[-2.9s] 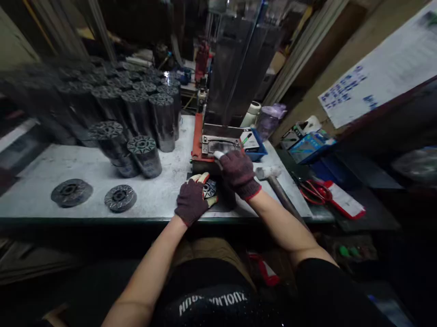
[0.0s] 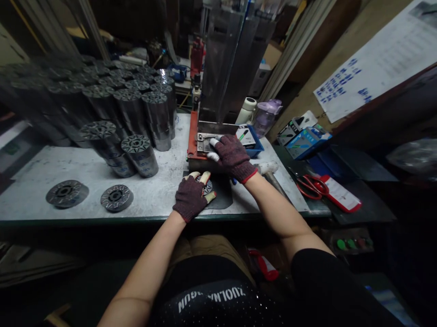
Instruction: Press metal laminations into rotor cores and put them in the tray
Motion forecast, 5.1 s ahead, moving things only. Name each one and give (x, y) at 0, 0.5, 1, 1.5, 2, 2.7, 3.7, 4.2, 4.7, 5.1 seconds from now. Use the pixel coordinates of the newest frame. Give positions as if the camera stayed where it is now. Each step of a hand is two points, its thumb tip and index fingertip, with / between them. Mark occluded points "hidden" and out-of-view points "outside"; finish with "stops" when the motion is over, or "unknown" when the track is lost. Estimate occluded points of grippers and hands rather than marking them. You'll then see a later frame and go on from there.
right hand: (208, 154)/(210, 143) (209, 191)/(207, 189) (212, 160)/(215, 145) (212, 155)/(211, 148) (214, 175)/(209, 170) (214, 183)/(211, 180) (215, 158)/(213, 153) (212, 167)/(210, 162) (206, 181)/(205, 174) (208, 152)/(212, 140)

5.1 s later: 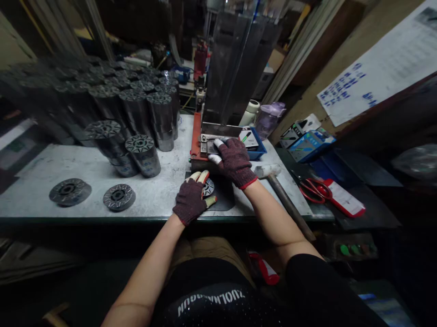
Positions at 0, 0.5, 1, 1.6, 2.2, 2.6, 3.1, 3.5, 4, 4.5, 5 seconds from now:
left hand: (213, 195)/(208, 171) (211, 195)/(208, 172) (211, 195)/(215, 178) (215, 194)/(208, 172) stops
right hand: (210, 153)/(214, 140) (210, 189)/(208, 182) (212, 156)/(215, 142) (212, 162)/(214, 161) (216, 180)/(214, 180) (213, 191)/(209, 186) (215, 160)/(219, 147) (216, 168)/(213, 164) (207, 180)/(209, 170) (213, 154)/(213, 148) (211, 156)/(213, 145)

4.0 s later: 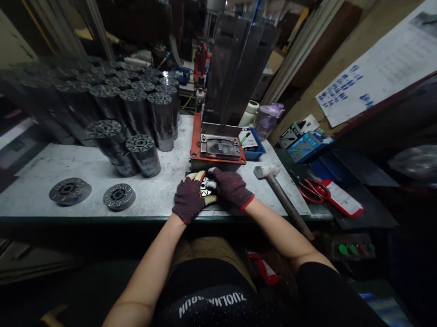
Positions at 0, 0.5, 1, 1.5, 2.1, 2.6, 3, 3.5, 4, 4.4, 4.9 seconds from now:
right hand: (208, 180)/(209, 170) (214, 154)/(213, 149) (212, 156)/(213, 145) (213, 174)/(210, 167) (215, 157)/(218, 145) (212, 179)/(210, 173) (207, 177)/(208, 168) (214, 153)/(215, 150) (208, 189)/(206, 185) (211, 165)/(213, 154) (214, 160)/(213, 159)

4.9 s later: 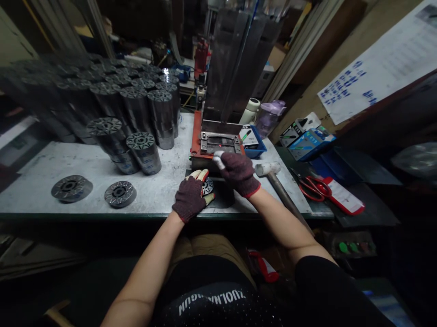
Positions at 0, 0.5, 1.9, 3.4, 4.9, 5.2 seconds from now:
left hand: (211, 193)/(208, 170) (213, 195)/(210, 181) (213, 193)/(204, 170) (213, 192)/(213, 176) (214, 192)/(214, 176) (214, 192)/(208, 169)
right hand: (214, 158)/(213, 157) (211, 176)/(211, 177) (214, 162)/(217, 149) (211, 152)/(216, 140) (215, 152)/(217, 142) (215, 151)/(217, 150)

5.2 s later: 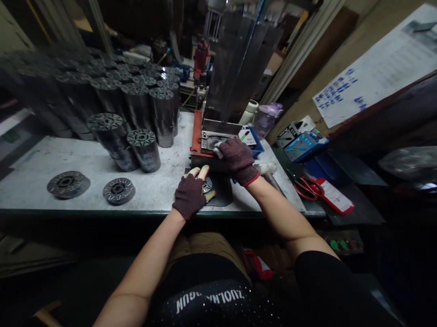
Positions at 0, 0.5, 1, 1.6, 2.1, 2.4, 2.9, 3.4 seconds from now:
left hand: (213, 191)/(208, 168) (214, 190)/(207, 170) (214, 191)/(207, 169) (206, 195)/(211, 187) (213, 194)/(208, 171) (208, 193)/(209, 172) (210, 185)/(207, 169) (214, 192)/(206, 170)
right hand: (216, 151)/(217, 149) (215, 162)/(216, 157) (218, 178)/(216, 179) (212, 185)/(214, 176) (219, 181)/(216, 175) (210, 192)/(205, 187) (212, 170)/(214, 157) (217, 164)/(214, 160)

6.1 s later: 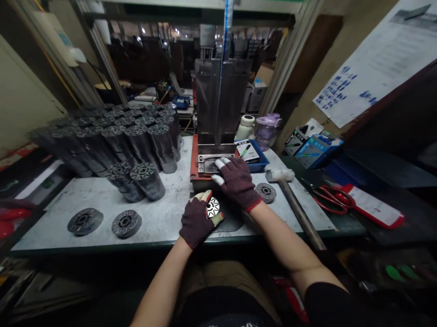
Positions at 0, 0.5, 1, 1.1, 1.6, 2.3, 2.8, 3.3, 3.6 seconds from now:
right hand: (213, 176)/(215, 163) (218, 206)/(215, 200) (217, 212)/(214, 207) (214, 209)/(212, 202) (212, 173)/(214, 162) (212, 203)/(212, 200) (210, 173)/(213, 163) (211, 174)/(213, 166) (216, 199)/(213, 195)

